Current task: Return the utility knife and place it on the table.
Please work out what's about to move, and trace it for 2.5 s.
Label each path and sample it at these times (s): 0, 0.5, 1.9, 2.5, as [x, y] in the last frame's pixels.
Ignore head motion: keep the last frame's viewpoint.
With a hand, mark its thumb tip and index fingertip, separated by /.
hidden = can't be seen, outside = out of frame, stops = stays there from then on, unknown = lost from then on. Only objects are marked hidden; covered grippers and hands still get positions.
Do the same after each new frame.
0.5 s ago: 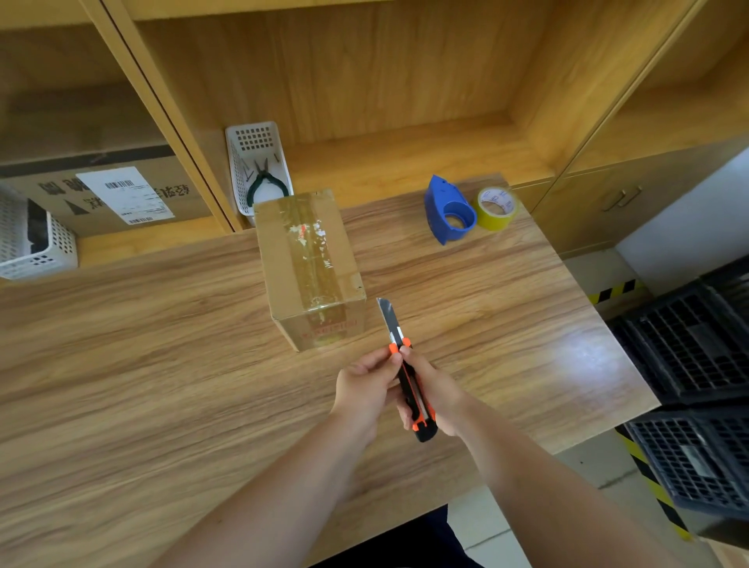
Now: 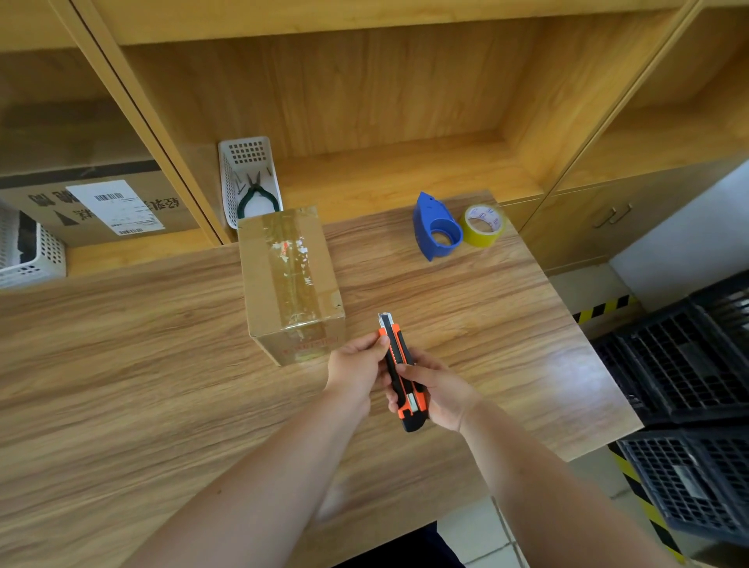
black and orange utility knife: [401, 374] [420, 343] [417, 239] [400, 240]
left hand: [388, 340]/[388, 334] [403, 307]/[407, 307] [400, 223]/[404, 220] [385, 223]/[389, 230]
right hand: [391, 370]/[383, 359] [414, 362]/[393, 335] [422, 270]/[429, 250] [402, 266]/[407, 250]

